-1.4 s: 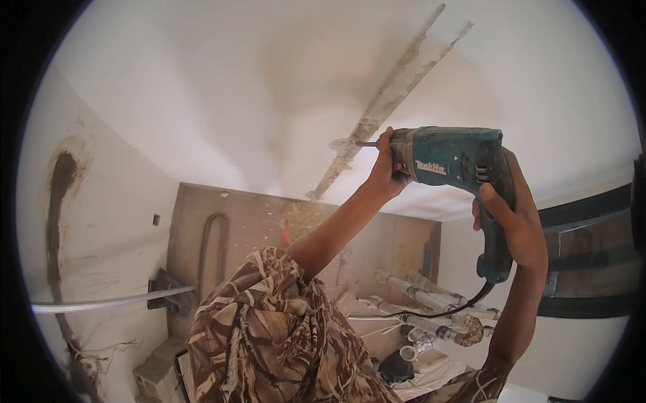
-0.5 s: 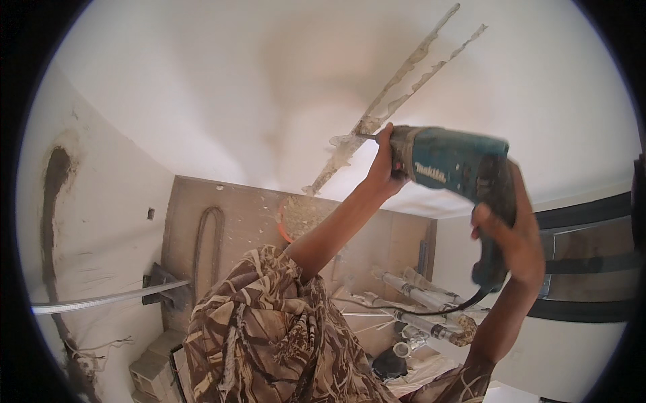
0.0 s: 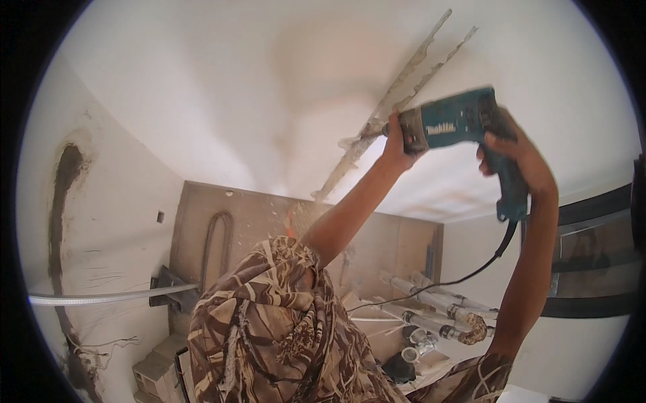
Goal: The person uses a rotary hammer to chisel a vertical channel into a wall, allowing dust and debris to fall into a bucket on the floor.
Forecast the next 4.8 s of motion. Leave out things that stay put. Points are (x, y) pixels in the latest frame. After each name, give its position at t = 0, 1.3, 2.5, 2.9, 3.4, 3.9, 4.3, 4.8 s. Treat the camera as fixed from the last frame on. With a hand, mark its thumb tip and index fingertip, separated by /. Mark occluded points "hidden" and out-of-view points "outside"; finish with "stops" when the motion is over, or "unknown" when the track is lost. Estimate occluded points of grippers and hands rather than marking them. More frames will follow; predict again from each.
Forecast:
teal Makita rotary hammer: (456, 121) (377, 245) (426, 191) (408, 191) (417, 148) (404, 152) (386, 146) (359, 239)
left hand: (394, 110)/(417, 117) (364, 188)/(372, 201) (384, 153)/(398, 161) (372, 153)/(392, 160) (369, 140)/(393, 139) (364, 142)/(388, 141) (354, 151)/(372, 144) (339, 217)/(357, 222)
right hand: (486, 139)/(482, 117) (371, 298)/(403, 275) (439, 233)/(458, 204) (420, 223)/(444, 193) (429, 157)/(436, 134) (414, 164)/(423, 142) (393, 153)/(401, 132) (361, 271)/(384, 242)

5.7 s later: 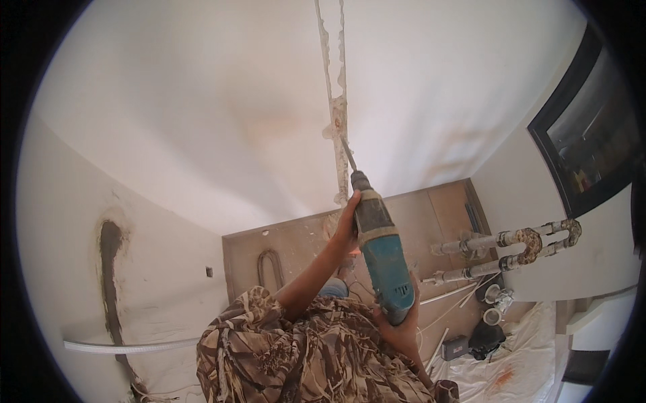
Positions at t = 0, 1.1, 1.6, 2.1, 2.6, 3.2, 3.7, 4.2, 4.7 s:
teal Makita rotary hammer: (382, 252) (361, 187) (387, 220) (394, 229) (408, 207) (395, 187) (424, 149) (389, 202) (374, 192)
left hand: (355, 193)/(374, 199) (397, 152)/(406, 163) (421, 166)/(424, 175) (365, 163)/(378, 167) (377, 142)/(390, 152) (361, 128)/(378, 140) (373, 106)/(393, 117) (355, 137)/(374, 150) (344, 132)/(364, 143)
right hand: (377, 310)/(408, 274) (355, 253)/(383, 202) (376, 254)/(412, 210) (393, 300)/(429, 255) (410, 289)/(433, 248) (394, 263)/(425, 223) (436, 217)/(455, 186) (390, 277)/(421, 232) (373, 267)/(409, 220)

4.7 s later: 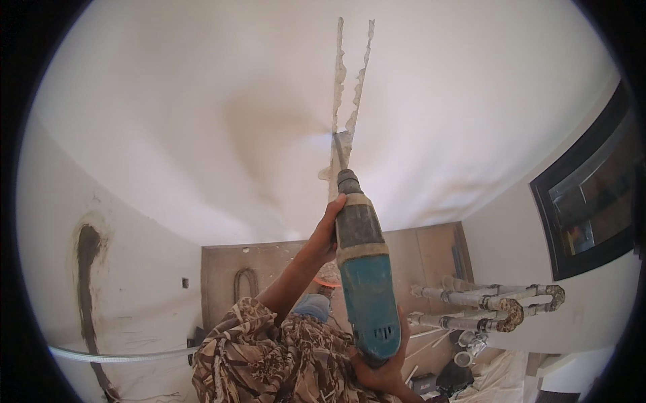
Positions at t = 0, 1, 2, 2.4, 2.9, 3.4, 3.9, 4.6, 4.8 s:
teal Makita rotary hammer: (364, 272) (411, 265) (361, 277) (368, 263) (395, 288) (420, 260) (422, 244) (385, 275) (392, 270)
left hand: (340, 194)/(362, 204) (383, 186)/(396, 198) (337, 194)/(362, 204) (340, 183)/(368, 194) (366, 197)/(388, 208) (378, 164)/(401, 180) (362, 158)/(391, 169) (351, 188)/(374, 198) (357, 183)/(378, 195)
right hand: (353, 351)/(398, 307) (397, 344)/(424, 318) (346, 358)/(392, 313) (357, 350)/(401, 301) (370, 375)/(417, 331) (400, 362)/(434, 328) (417, 352)/(469, 310) (368, 357)/(410, 320) (376, 356)/(410, 325)

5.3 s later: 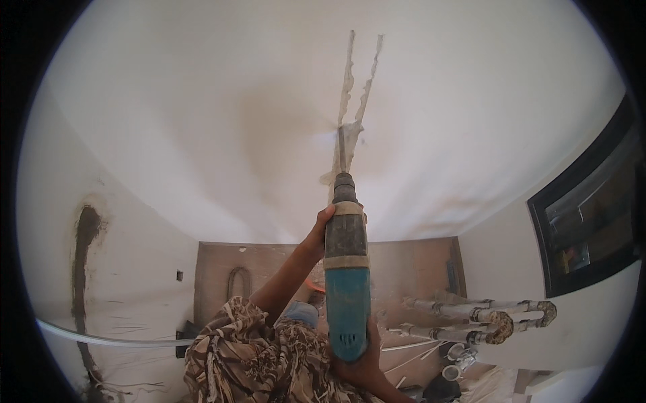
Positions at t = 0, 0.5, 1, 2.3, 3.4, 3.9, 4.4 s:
teal Makita rotary hammer: (347, 277) (392, 288) (396, 242) (415, 245) (453, 243) (436, 260) (409, 207)
left hand: (329, 202)/(362, 208) (367, 202)/(385, 213) (350, 155)/(377, 172) (366, 153)/(391, 169) (384, 143)/(416, 163) (372, 160)/(403, 168) (337, 126)/(381, 134)
right hand: (330, 349)/(367, 312) (369, 360)/(398, 336) (392, 342)/(438, 312) (413, 338)/(475, 292) (461, 352)/(534, 302) (430, 372)/(508, 314) (420, 333)/(512, 261)

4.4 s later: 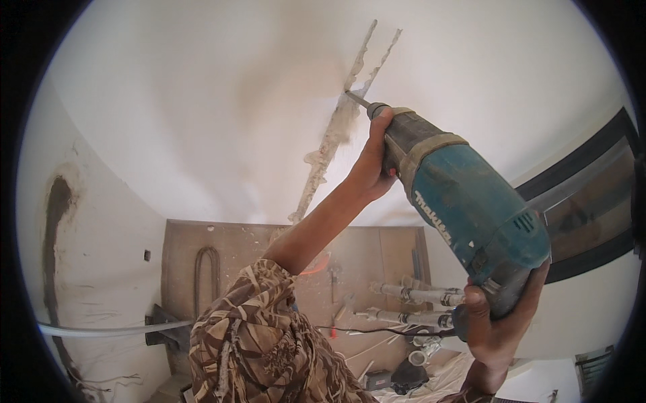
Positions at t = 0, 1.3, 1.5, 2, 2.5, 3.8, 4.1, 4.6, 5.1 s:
teal Makita rotary hammer: (452, 186) (483, 229) (487, 226) (508, 147) (466, 211) (480, 215) (463, 208) (498, 149) (479, 190)
left hand: (385, 106)/(414, 121) (426, 125)/(446, 150) (427, 125)/(448, 151) (431, 84)/(455, 103) (420, 129)/(431, 149) (425, 124)/(443, 145) (418, 117)/(435, 133) (426, 83)/(448, 100) (418, 106)/(436, 127)
right hand: (472, 288)/(525, 234) (488, 333)/(539, 289) (492, 335)/(549, 298) (552, 221)/(576, 176) (477, 294)/(510, 254) (493, 302)/(528, 256) (471, 304)/(517, 258) (541, 223)/(563, 177) (499, 270)/(539, 224)

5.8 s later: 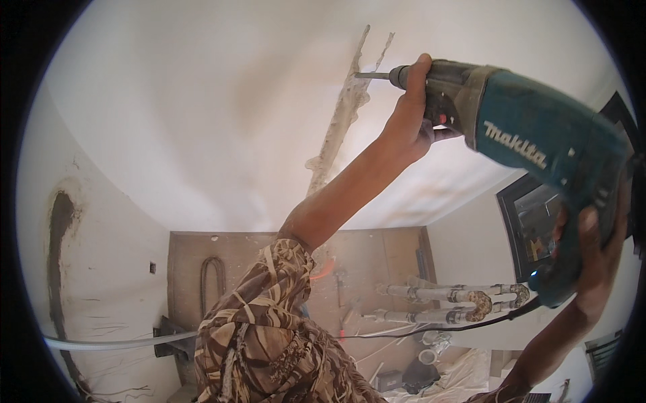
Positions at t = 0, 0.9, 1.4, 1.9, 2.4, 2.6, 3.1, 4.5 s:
teal Makita rotary hammer: (517, 123) (492, 180) (521, 152) (521, 61) (402, 242) (369, 270) (354, 253) (340, 271)
left hand: (425, 55)/(456, 78) (433, 94)/(449, 114) (443, 69)/(465, 93) (439, 33)/(460, 51) (377, 173)/(384, 182) (358, 207)/(361, 212) (361, 182)/(356, 187) (327, 205)/(339, 219)
right hand: (578, 199)/(595, 156) (516, 261)/(551, 218) (566, 250)/(592, 205) (576, 78)/(565, 77) (402, 307)/(419, 280) (358, 327)/(367, 308) (334, 313)/(345, 291) (338, 327)/(360, 291)

